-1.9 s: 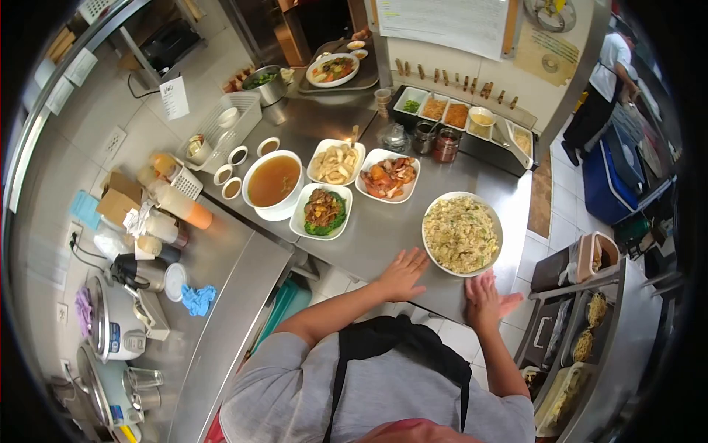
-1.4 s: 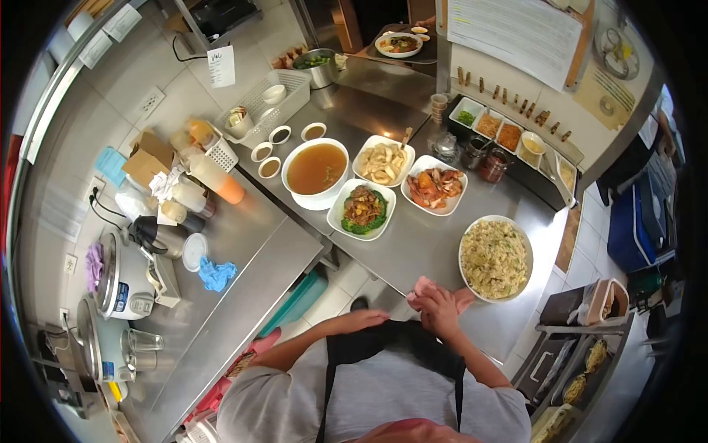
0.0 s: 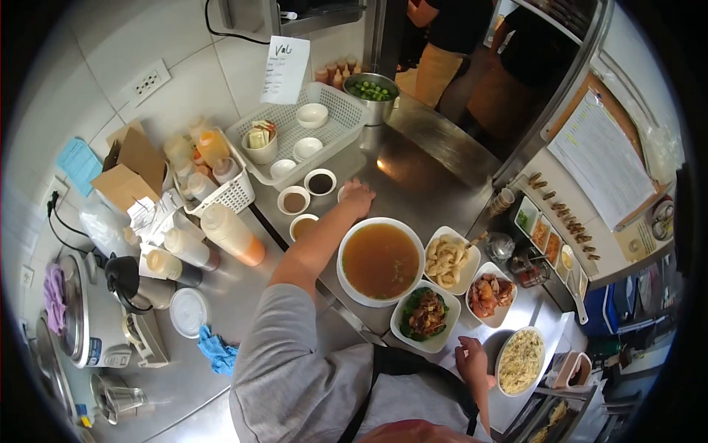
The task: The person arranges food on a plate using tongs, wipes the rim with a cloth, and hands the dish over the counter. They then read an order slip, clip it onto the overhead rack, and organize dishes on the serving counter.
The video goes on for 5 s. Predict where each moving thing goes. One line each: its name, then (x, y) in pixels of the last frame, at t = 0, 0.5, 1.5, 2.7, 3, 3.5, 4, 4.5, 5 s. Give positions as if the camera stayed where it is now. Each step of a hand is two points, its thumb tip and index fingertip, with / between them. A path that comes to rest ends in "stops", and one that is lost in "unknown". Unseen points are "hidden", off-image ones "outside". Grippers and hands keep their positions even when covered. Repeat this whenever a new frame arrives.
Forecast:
large white bowl of soup: (381, 261) (381, 261) (381, 261) (385, 251) (398, 237) (405, 204) (397, 176) stops
white dish of pale dumplings: (449, 260) (449, 260) (449, 260) (448, 243) (451, 220) (441, 178) (432, 153) stops
white dish of meat and greens: (425, 316) (425, 316) (425, 316) (425, 316) (425, 316) (425, 316) (425, 316) (425, 316) (431, 296)
left hand: (367, 208)/(371, 197) (360, 215)/(360, 197) (338, 296)/(333, 292) (360, 276)/(367, 278) (378, 260)/(381, 263) (391, 224)/(395, 229) (387, 193)/(389, 198) (396, 280)/(395, 285) (404, 305)/(406, 294)
right hand: (459, 351)/(462, 341) (459, 344)/(461, 335) (464, 310)/(459, 306) (453, 270)/(447, 268) (456, 249)/(451, 245) (449, 201)/(445, 200) (442, 182)/(440, 179) (500, 298)/(496, 297) (488, 326)/(487, 325)

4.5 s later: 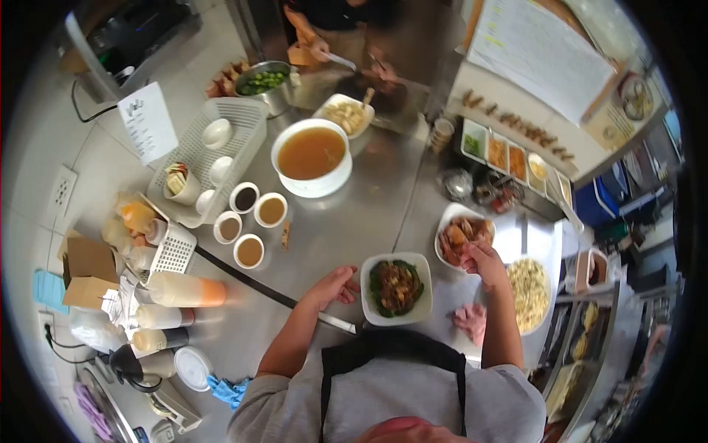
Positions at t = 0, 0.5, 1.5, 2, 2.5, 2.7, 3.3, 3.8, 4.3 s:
white dish of meat and greens: (395, 288) (393, 267) (386, 152) stops
white dish of roast chicken: (464, 237) (464, 239) (405, 229) (388, 222) stops
left hand: (349, 268)/(354, 270) (369, 288)/(369, 276) (362, 225)/(363, 218) (355, 237)/(359, 228) (354, 236)/(358, 228) (345, 233)/(342, 224) unknown
right hand: (471, 245)/(466, 245) (472, 275)/(471, 274) (425, 256)/(423, 246) (406, 246)/(403, 244) stops

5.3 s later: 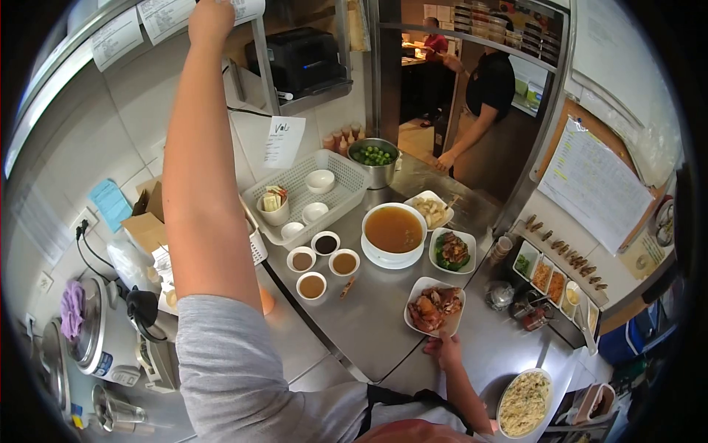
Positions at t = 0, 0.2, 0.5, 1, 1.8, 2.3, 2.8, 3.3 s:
white dish of roast chicken: (435, 308) (435, 308) (435, 308) (434, 308) (433, 305) (428, 291) stops
left hand: (217, 6)/outside (224, 15)/outside (228, 25)/(208, 5) (374, 127)/(371, 112) (344, 318)/(336, 301) (354, 309)/(343, 289) (354, 309)/(347, 291) (355, 309)/(353, 296)
right hand: (442, 331)/(442, 329) (443, 331)/(441, 329) (442, 331)/(442, 329) (442, 331)/(442, 330) (440, 327)/(438, 326) (434, 322)/(431, 326) (474, 249)/(468, 248) (453, 169)/(462, 174)

